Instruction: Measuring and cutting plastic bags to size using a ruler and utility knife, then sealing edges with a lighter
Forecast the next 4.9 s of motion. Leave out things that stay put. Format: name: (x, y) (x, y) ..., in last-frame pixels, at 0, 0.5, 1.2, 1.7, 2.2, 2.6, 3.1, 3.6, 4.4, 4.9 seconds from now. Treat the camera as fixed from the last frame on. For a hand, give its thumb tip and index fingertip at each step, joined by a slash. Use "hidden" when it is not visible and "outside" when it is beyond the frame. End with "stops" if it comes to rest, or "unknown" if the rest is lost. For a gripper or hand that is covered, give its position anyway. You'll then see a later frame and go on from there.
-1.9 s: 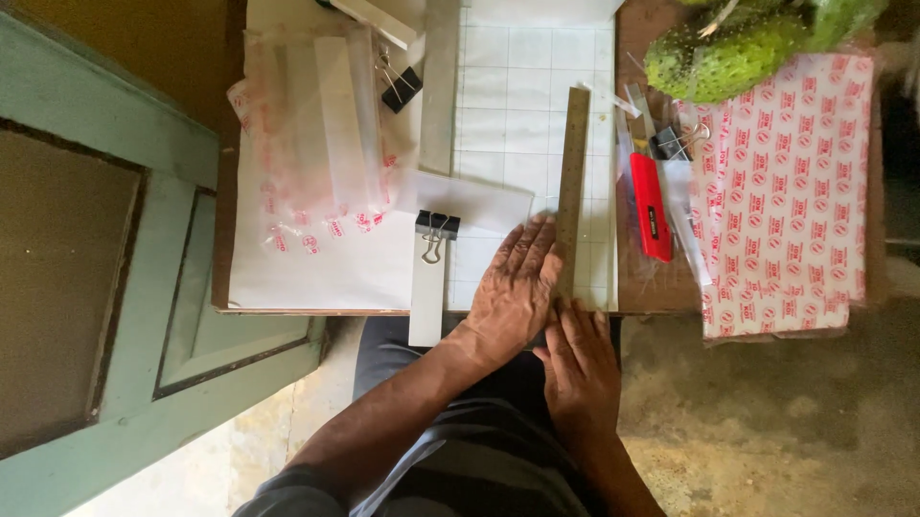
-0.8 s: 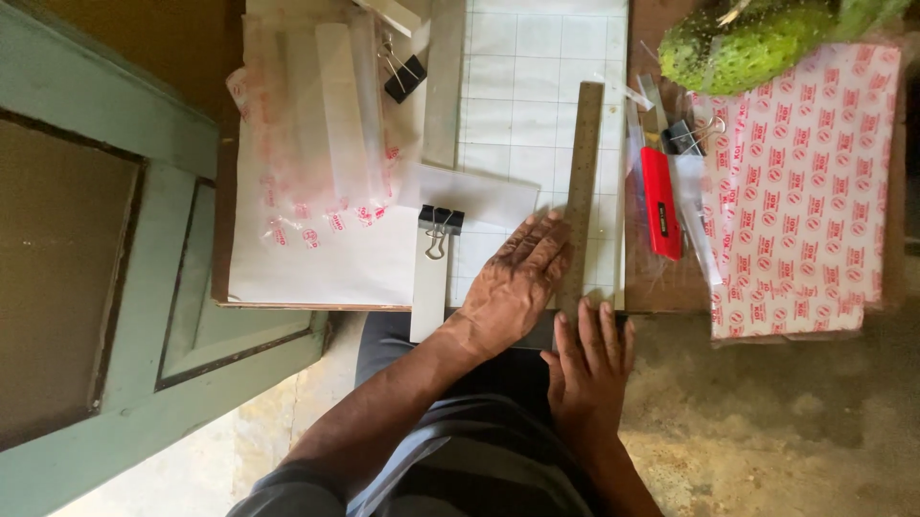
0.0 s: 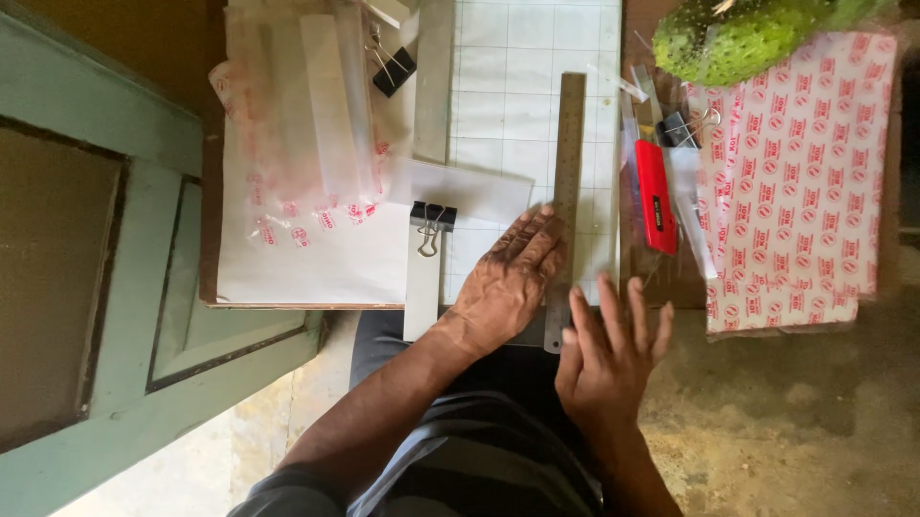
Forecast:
left hand: (545, 266)/(571, 233) (552, 263)/(573, 235) (571, 273)/(575, 228) (576, 276)/(575, 229) (573, 276)/(578, 225) (566, 278)/(578, 252) (576, 288)/(560, 228) (564, 271)/(568, 229) stops
right hand: (570, 329)/(573, 292) (585, 253)/(584, 208) (588, 262)/(587, 203) (595, 261)/(591, 214) (591, 262)/(592, 213) (597, 267)/(589, 218) (594, 263)/(591, 210) stops

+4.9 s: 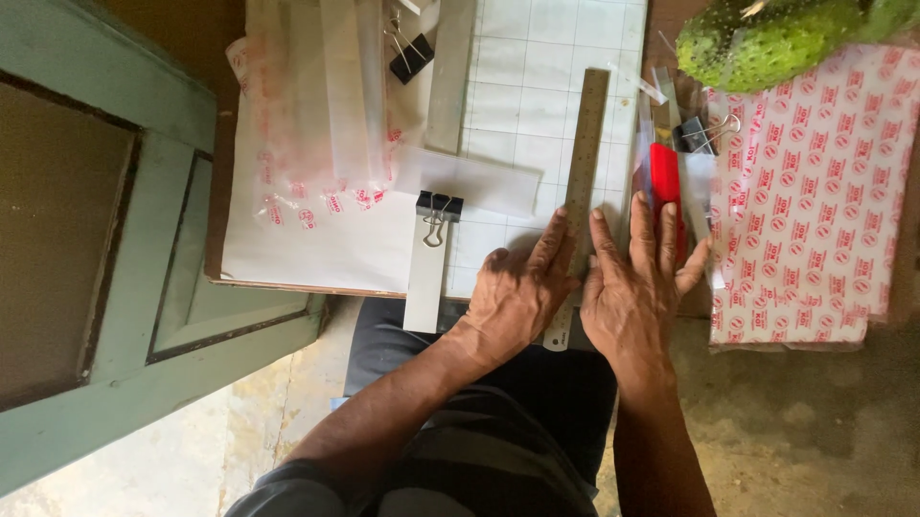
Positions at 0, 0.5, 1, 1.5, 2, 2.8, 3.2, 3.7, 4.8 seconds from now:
left hand: (573, 273)/(573, 226) (555, 266)/(575, 223) (551, 267)/(572, 223) (543, 270)/(572, 230) (548, 277)/(575, 235) (542, 271)/(581, 234) (538, 271)/(579, 234) (541, 266)/(579, 232) (573, 285)/(588, 239)
right hand: (598, 261)/(592, 214) (598, 263)/(598, 212) (540, 341)/(563, 288) (534, 352)/(567, 306) (538, 345)/(576, 306) (546, 344)/(580, 309) stops

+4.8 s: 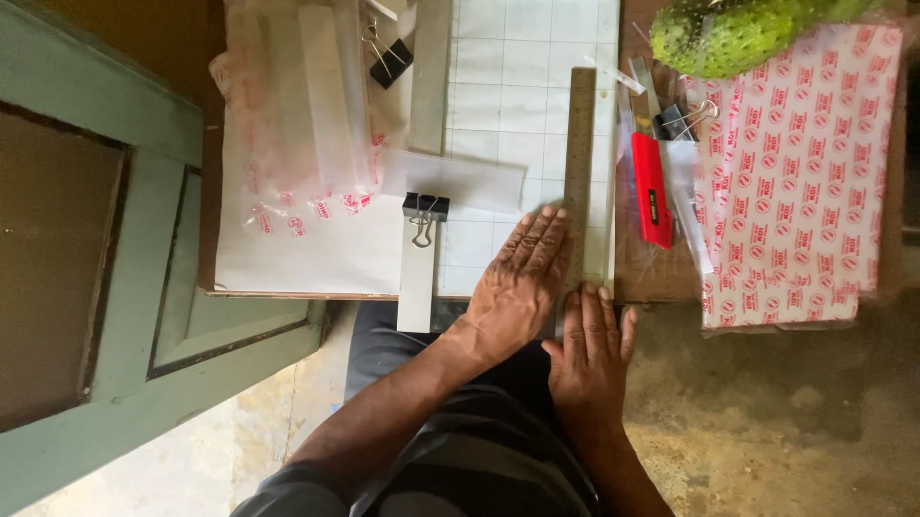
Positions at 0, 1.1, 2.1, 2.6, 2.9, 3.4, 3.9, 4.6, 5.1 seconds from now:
red utility knife: (648, 161) (648, 161) (648, 161) (644, 161) (657, 163) (598, 202) (592, 251) (629, 185) (647, 173)
left hand: (563, 275)/(575, 229) (551, 253)/(573, 214) (570, 218)/(582, 207) (568, 217)/(576, 215) (569, 214)/(574, 220) (584, 230)/(582, 212) (573, 225)/(586, 208) (574, 219)/(582, 205) (566, 225)/(566, 211)
right hand: (544, 337)/(572, 299) (546, 336)/(571, 299) (617, 261)/(647, 223) (636, 198)/(671, 167) (654, 222)/(673, 170) (604, 248)/(609, 191) (595, 310)/(604, 246) (615, 251)/(604, 214) (635, 232)/(621, 190)

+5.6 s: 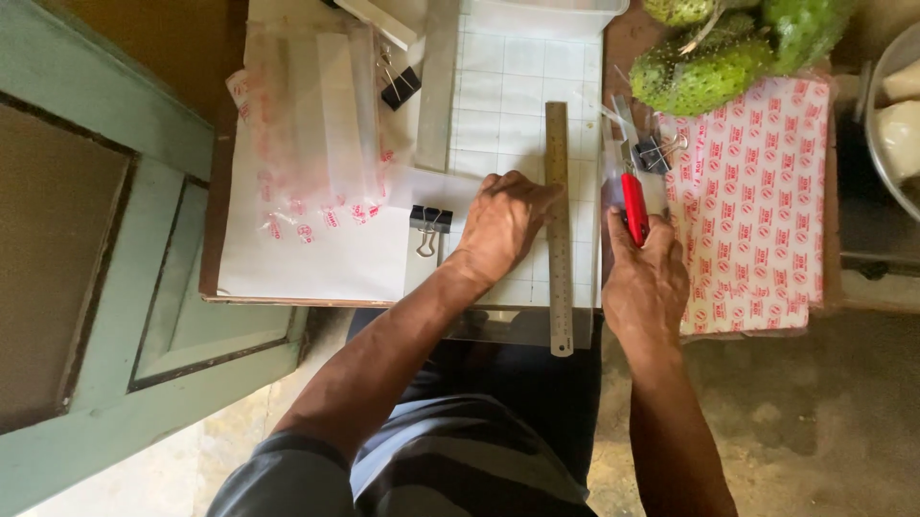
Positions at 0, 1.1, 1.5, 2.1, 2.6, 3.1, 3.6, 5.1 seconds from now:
steel ruler: (559, 227) (559, 227) (560, 224) (586, 204) stops
red utility knife: (632, 198) (630, 208) (615, 213) (626, 201) (580, 228) (548, 226) (513, 225) (513, 225)
small clear plastic cutting: hidden hidden hidden (545, 192) (558, 188) (548, 182) (538, 194) outside
left hand: (549, 216)/(547, 207) (536, 218)/(541, 209) (538, 248)/(538, 231) (539, 220)/(549, 194) (564, 212)/(532, 155) (557, 194)/(533, 148) (546, 209)/(524, 158) (550, 285)/(562, 264)
right hand: (630, 255)/(612, 214) (613, 259)/(614, 221) (558, 271)/(591, 224) (590, 240)/(608, 216) (590, 266)/(562, 224) (558, 276)/(530, 221) (546, 198)/(545, 187) outside

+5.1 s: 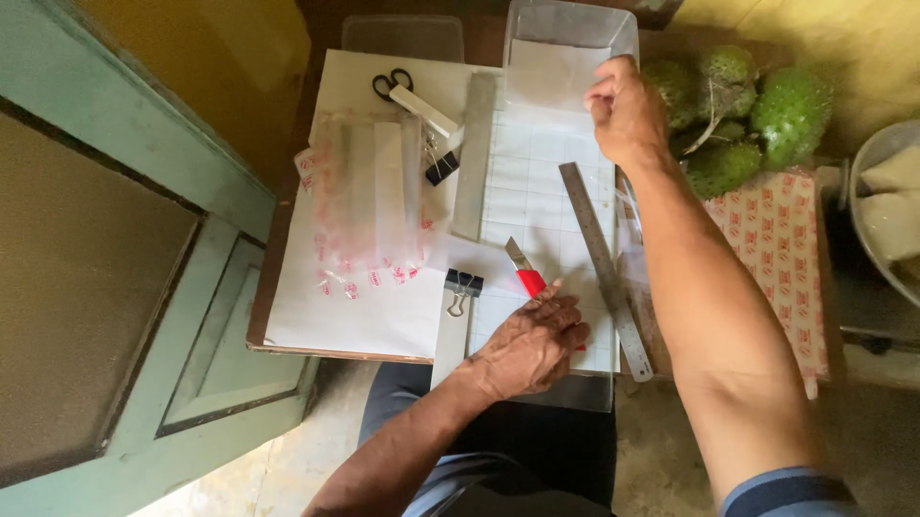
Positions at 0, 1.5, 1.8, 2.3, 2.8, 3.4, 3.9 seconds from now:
stack of small translucent plastic bags: (651, 267) (651, 267) (657, 259) (677, 247) (616, 261) (572, 233) (545, 225)
left hand: (577, 349)/(587, 330) (634, 392)/(652, 318) (626, 385)/(632, 319) (629, 331)/(623, 289) (605, 265)/(601, 263) (573, 224)/(568, 217) (547, 218)/(541, 216)
right hand: (599, 102)/(600, 76) (649, 280)/(634, 227) (654, 283)/(642, 230) (669, 266)/(676, 244) (612, 274)/(626, 256) (590, 221)/(585, 223) (594, 184)/(595, 187)

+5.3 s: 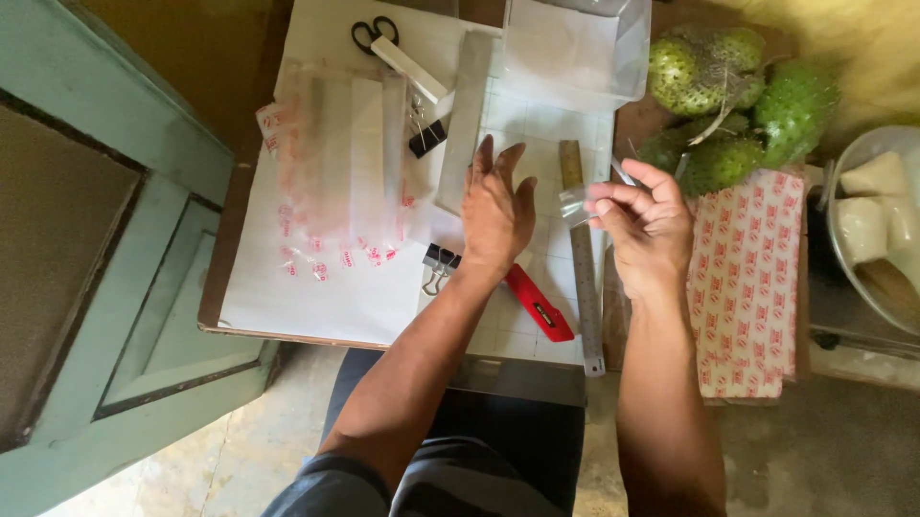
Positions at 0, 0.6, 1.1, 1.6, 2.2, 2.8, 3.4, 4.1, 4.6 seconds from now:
red utility knife: (529, 293) (529, 293) (529, 293) (529, 292) (600, 321) (603, 322) (593, 334) (607, 332) (602, 348)
small clear plastic bag: (579, 205) (568, 238) (551, 248) (527, 243) (528, 242) (531, 255) (534, 258) (540, 270) (529, 269)
left hand: (529, 182)/(521, 148) (565, 242)/(558, 238) (548, 244)/(543, 245) (525, 226)/(523, 233) (515, 233)/(509, 238) (532, 254)/(528, 252) (524, 250)/(520, 255) (541, 275)/(551, 241) (532, 256)/(523, 241)
right hand: (601, 202)/(626, 165) (579, 242)/(600, 213) (581, 248)/(588, 228) (517, 301)/(535, 270) (592, 326)/(608, 297) (597, 327)/(617, 299) (589, 340)/(603, 311) (600, 336)/(620, 311) (590, 357)/(614, 327)

